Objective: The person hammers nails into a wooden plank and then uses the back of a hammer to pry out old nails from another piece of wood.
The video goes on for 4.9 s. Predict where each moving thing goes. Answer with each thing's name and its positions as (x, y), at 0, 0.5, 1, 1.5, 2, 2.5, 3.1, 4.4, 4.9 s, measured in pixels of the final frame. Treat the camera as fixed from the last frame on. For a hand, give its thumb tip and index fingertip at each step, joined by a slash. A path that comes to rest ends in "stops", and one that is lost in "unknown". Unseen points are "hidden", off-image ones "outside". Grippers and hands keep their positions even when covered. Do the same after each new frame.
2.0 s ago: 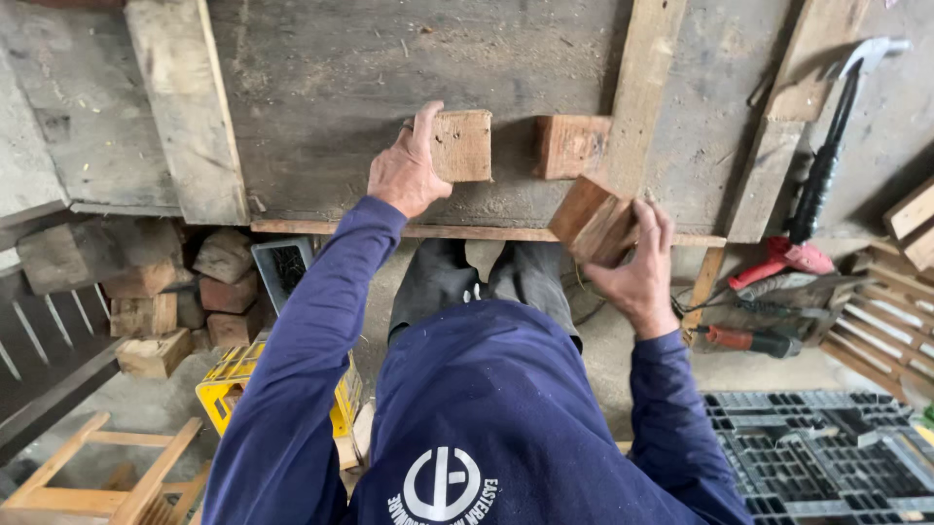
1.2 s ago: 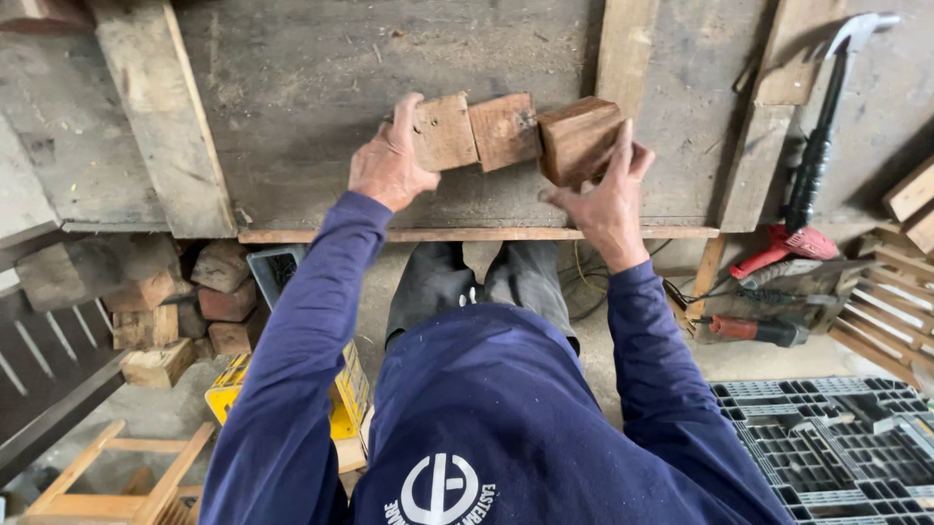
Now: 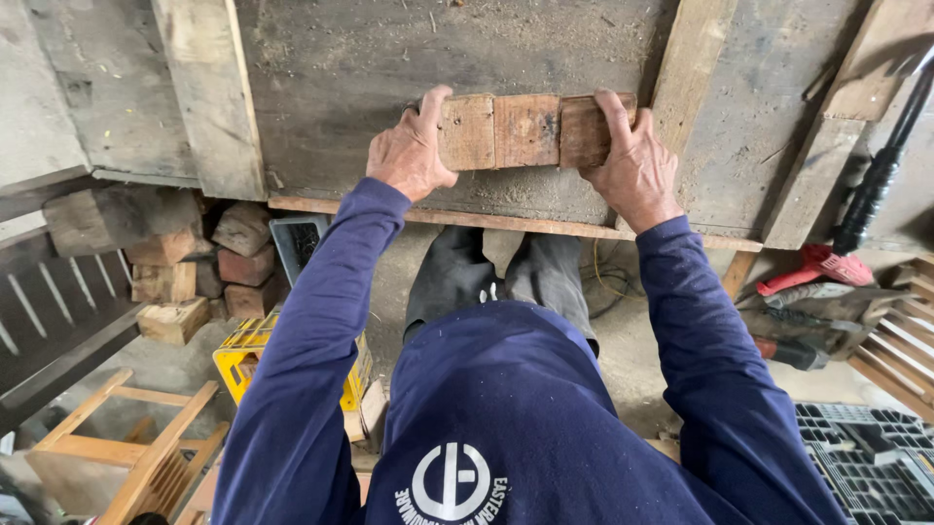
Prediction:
pale wooden block: (466, 133) (391, 123) (391, 123) (391, 123) (391, 123) (465, 177) (443, 189) hidden (496, 211)
reddish wooden block: (527, 131) (485, 124) (620, 211) (622, 215) (606, 215) stops
dark brown wooden block: (593, 131) (656, 159) (768, 233) (757, 222) (765, 227) stops
left hand: (455, 182)/(444, 89) (482, 175)/(472, 69) (609, 242)/(629, 180) (624, 265)/(620, 166) (457, 195)/(412, 101) (421, 215)/(427, 143) (418, 238)/(410, 152) outside outside
right hand: (583, 173)/(604, 95) (636, 193)/(703, 133) (764, 275)/(807, 207) (731, 265)/(797, 188) (578, 268)/(586, 227) (478, 231)/(481, 153) (450, 253)/(473, 173) outside outside

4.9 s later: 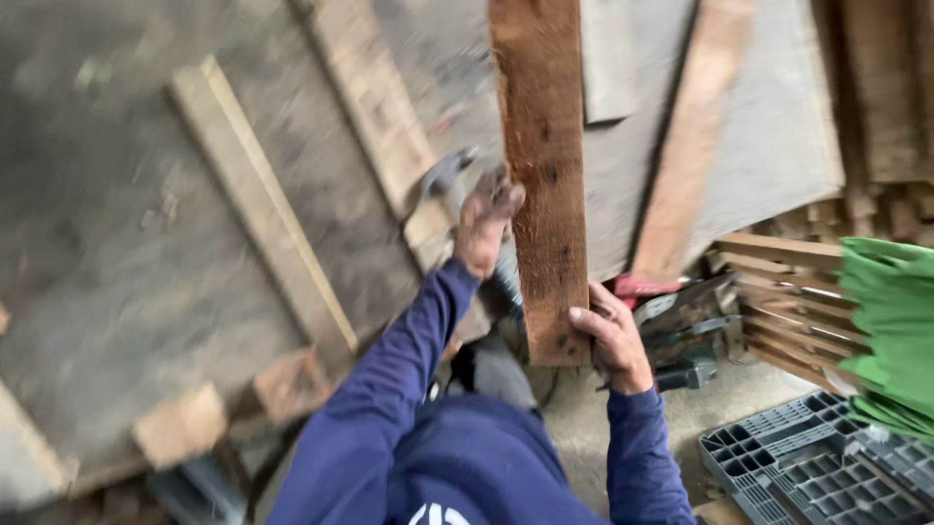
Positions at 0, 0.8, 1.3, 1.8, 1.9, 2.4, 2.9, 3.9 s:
reddish-brown wooden plank: (544, 160) (251, 411) (243, 398) (225, 410) (236, 404) (247, 397) (286, 361) (234, 403)
left hand: (524, 196)/(514, 181) (322, 405)/(321, 408) (310, 397)/(320, 399) (241, 409)/(250, 414) (245, 399)/(254, 407) (254, 391)/(269, 392) (172, 451)/(174, 449) (139, 427)/(144, 427)
right hand: (574, 312)/(567, 276) (478, 330)/(483, 317) (435, 298)/(435, 277) (431, 294)/(431, 279) (430, 295)/(431, 277) (438, 291)/(435, 274) (442, 291)/(444, 270) (436, 291)/(440, 279)

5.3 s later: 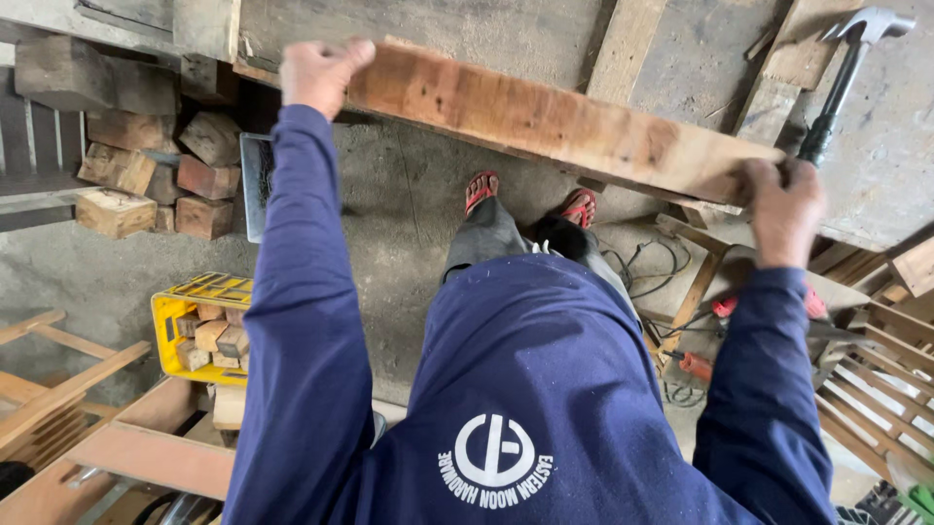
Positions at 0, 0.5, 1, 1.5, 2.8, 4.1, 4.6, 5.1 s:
reddish-brown wooden plank: (562, 125) (568, 125) (553, 118) (552, 114) (578, 119) (551, 138) (545, 145) (546, 146)
left hand: (367, 50)/(352, 67) (376, 68)/(372, 76) (369, 53)/(364, 58) (370, 47)/(362, 48) (511, 81)/(477, 38) (713, 212)/(753, 140) stops
right hand: (761, 160)/(767, 169) (755, 163)/(753, 164) (750, 172)/(755, 161) (746, 164)/(741, 159) (790, 209)/(799, 189) (725, 208)/(778, 155) stops

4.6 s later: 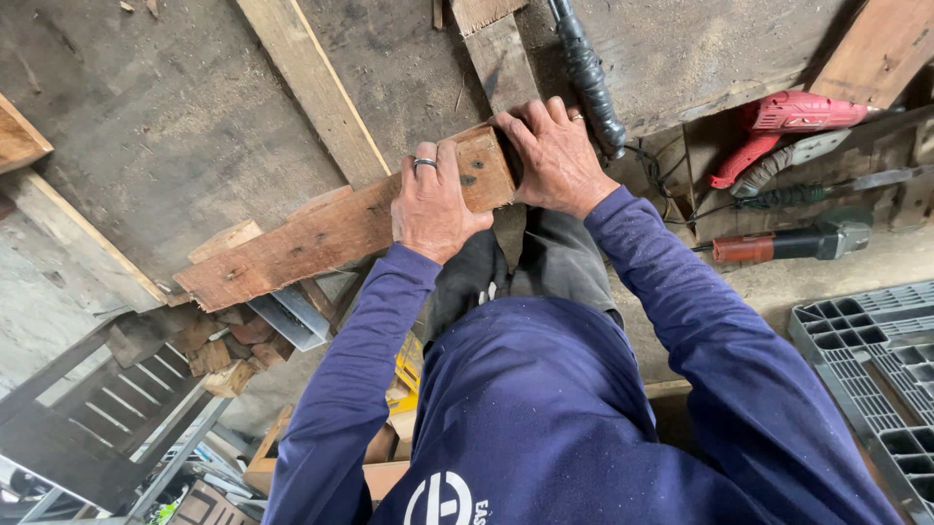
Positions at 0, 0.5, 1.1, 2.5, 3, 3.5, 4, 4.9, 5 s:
dark brown wooden block: (493, 136) (499, 139) hidden hidden (468, 148) stops
reddish-brown wooden plank: (346, 225) (348, 224) (342, 228) (342, 228) (342, 228) (342, 228) (342, 228) (345, 248) (344, 249)
claw hammer with black grip: (575, 44) (575, 44) (575, 44) (580, 53) (548, 278) (531, 284) (550, 288) (568, 270) (565, 273)
single nail: hidden hidden hidden (447, 193) (434, 217) (430, 220) (462, 233) stops
left hand: (487, 212)/(448, 144) (486, 214)/(445, 144) (368, 215)/(360, 201) (465, 183)/(460, 173) (476, 197)/(475, 182) (475, 195)/(476, 184) (458, 188)/(444, 153) (473, 246)/(416, 172) (470, 241)/(413, 172)
right hand: (503, 189)/(497, 115) (500, 192)/(494, 119) (579, 115)/(583, 68) (590, 140)/(604, 131) (543, 331)/(553, 329) (533, 333)/(544, 326) (545, 332)/(547, 333) (558, 324)/(566, 327) (555, 329)/(564, 331)

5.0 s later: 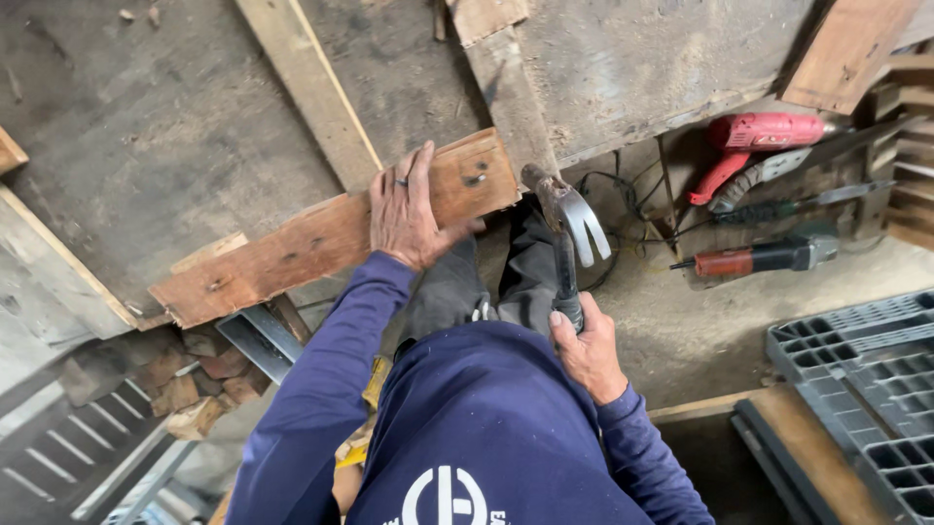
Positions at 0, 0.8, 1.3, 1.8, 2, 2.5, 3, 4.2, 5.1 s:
reddish-brown wooden plank: (336, 232) (345, 246) (337, 244) (305, 287) (285, 312) (361, 409) stops
claw hammer with black grip: (563, 251) (626, 262) (576, 244) (547, 208) (462, 211) (377, 248) (462, 309) stops
left hand: (471, 218)/(421, 143) (460, 141)/(449, 139) (464, 137)/(454, 136) (429, 145)/(429, 140) (380, 221)/(374, 210) (371, 255)/(381, 252) (364, 428)/(356, 413) (303, 403)/(306, 394) (323, 407)/(323, 397)
right hand: (551, 311)/(558, 315) (578, 304)/(586, 310) (573, 310)/(586, 308) (543, 280)/(558, 274) (480, 283)/(494, 253) (426, 264)/(386, 240) (370, 459)/(342, 471) (304, 407)/(287, 410) (310, 396)/(301, 387)

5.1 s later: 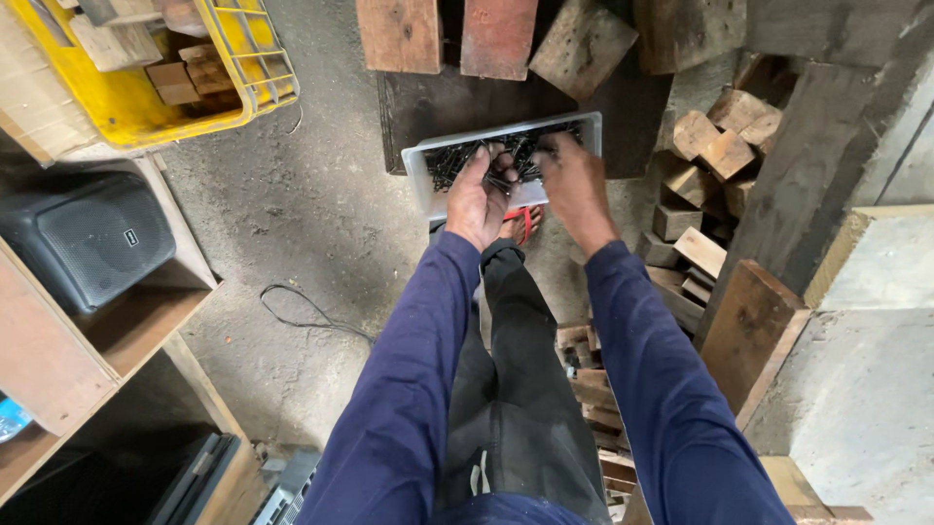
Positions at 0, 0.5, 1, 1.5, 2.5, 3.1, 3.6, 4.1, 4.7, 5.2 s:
claw hammer with black grip: (764, 491) (764, 491) (764, 491) (764, 491) (764, 491) (764, 491) (783, 457) outside (644, 506) (672, 517)
grey-blue plastic nail box: (504, 163) (504, 163) (504, 163) (500, 168) (595, 150) stops
handful of nails: (499, 171) (505, 182) (496, 180) (477, 185) (491, 207) (726, 310) (754, 426) (775, 514) (744, 503) (732, 498)
left hand: (486, 150)/(500, 149) (501, 153)/(508, 163) (472, 153)/(495, 162) (458, 154)/(479, 162) (490, 170)/(492, 173) (762, 286)/(738, 291) (783, 415)/(772, 419) (767, 524)/(764, 520) (739, 511)/(742, 509) (731, 502)/(735, 508)
right hand: (535, 155)/(547, 135) (554, 163)/(558, 156) (512, 200)/(519, 188) (491, 201)/(483, 194) (507, 220)/(516, 205) (699, 340)/(701, 332) (761, 494)/(811, 502) outside outside/(624, 515) outside

